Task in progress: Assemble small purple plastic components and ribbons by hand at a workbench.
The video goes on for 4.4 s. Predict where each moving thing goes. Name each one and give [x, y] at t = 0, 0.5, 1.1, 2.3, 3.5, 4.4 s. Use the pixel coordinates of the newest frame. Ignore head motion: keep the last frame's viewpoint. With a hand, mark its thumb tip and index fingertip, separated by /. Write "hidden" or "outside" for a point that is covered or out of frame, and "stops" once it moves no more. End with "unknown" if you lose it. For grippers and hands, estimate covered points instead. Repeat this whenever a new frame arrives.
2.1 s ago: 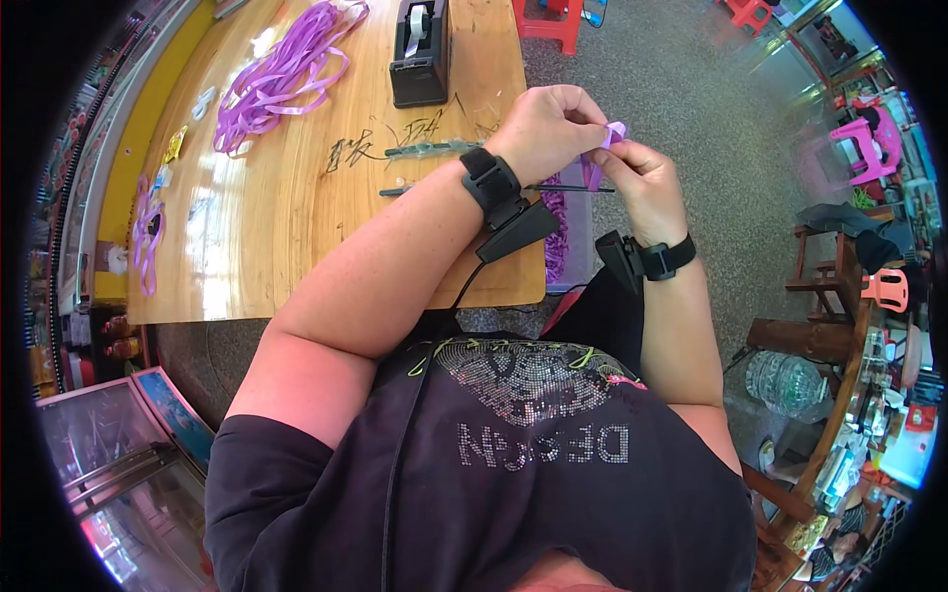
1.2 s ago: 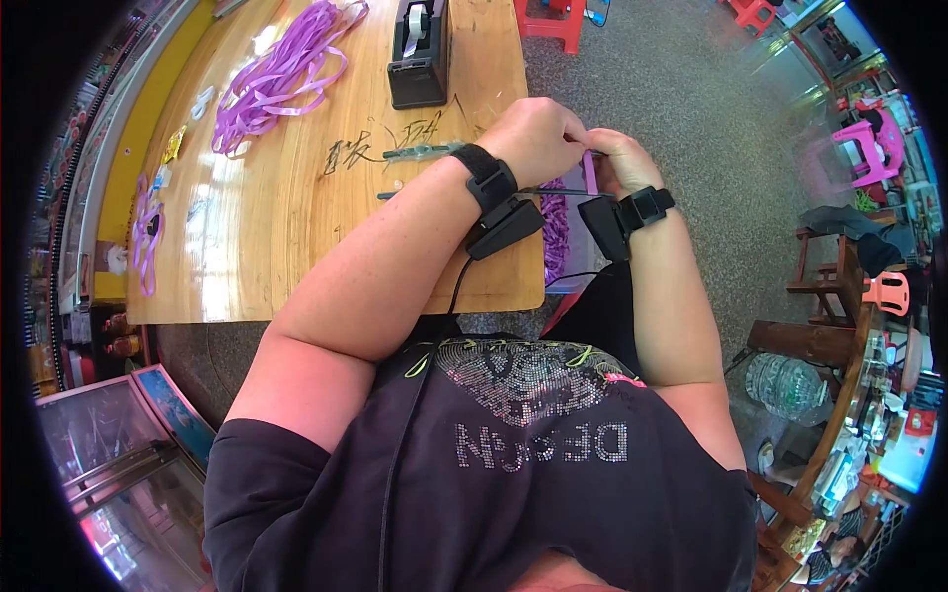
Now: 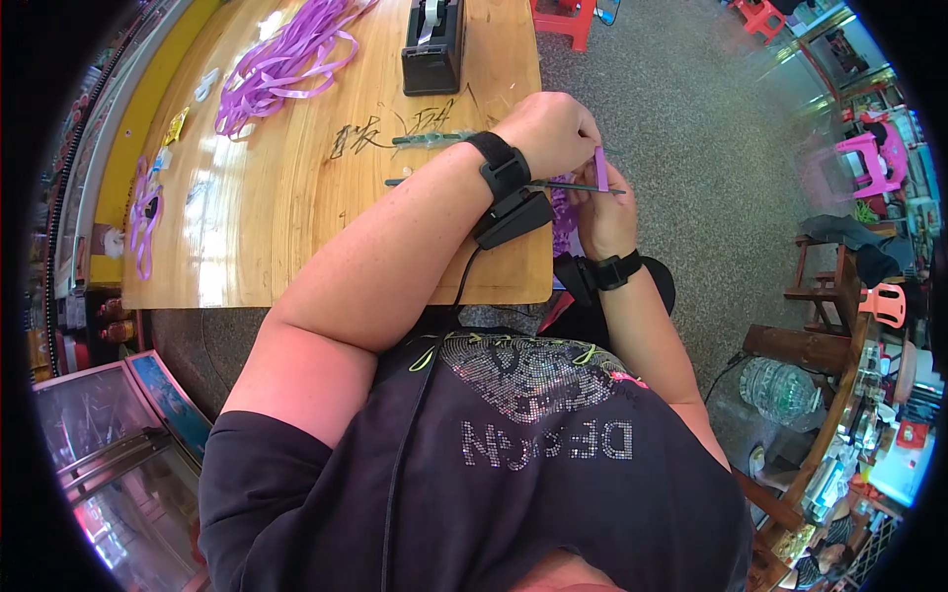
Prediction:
left hand: [586, 144]/[591, 141] [585, 143]/[593, 140] [597, 170]/[611, 162] [624, 137]/[616, 135] [617, 113]/[609, 101] [586, 141]/[598, 142]
right hand: [589, 167]/[579, 160] [598, 201]/[584, 214] [616, 204]/[600, 218] [636, 149]/[627, 144] [617, 154]/[609, 149] [608, 131]/[596, 135]

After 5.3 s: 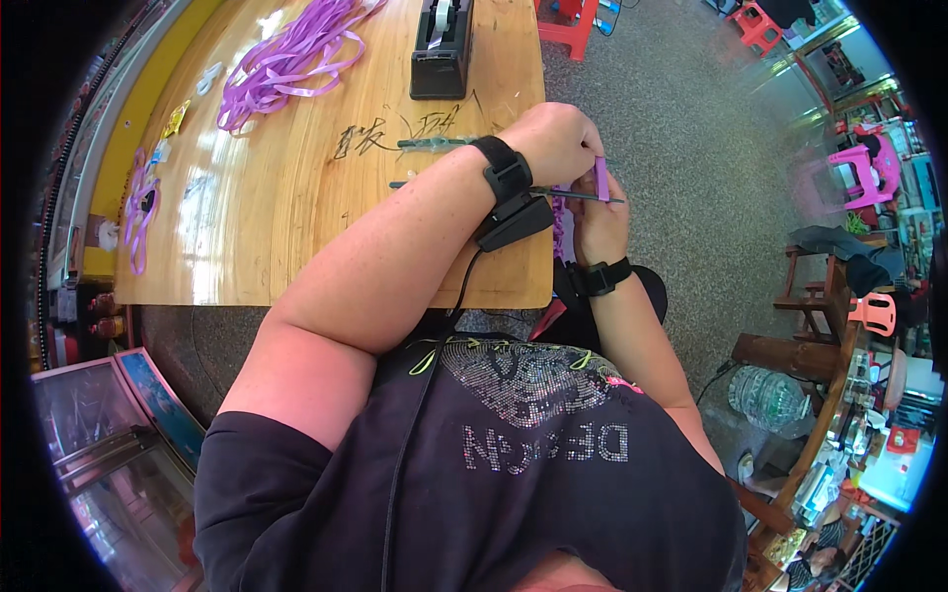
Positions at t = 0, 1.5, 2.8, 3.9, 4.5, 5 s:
left hand: [586, 154]/[594, 152] [617, 223]/[617, 230] [631, 240]/[646, 236] [601, 243]/[609, 224] stops
right hand: [584, 174]/[575, 161] [644, 195]/[628, 212] [450, 79]/[456, 83] [610, 166]/[587, 140] [602, 172]/[591, 147] [637, 169]/[632, 177]

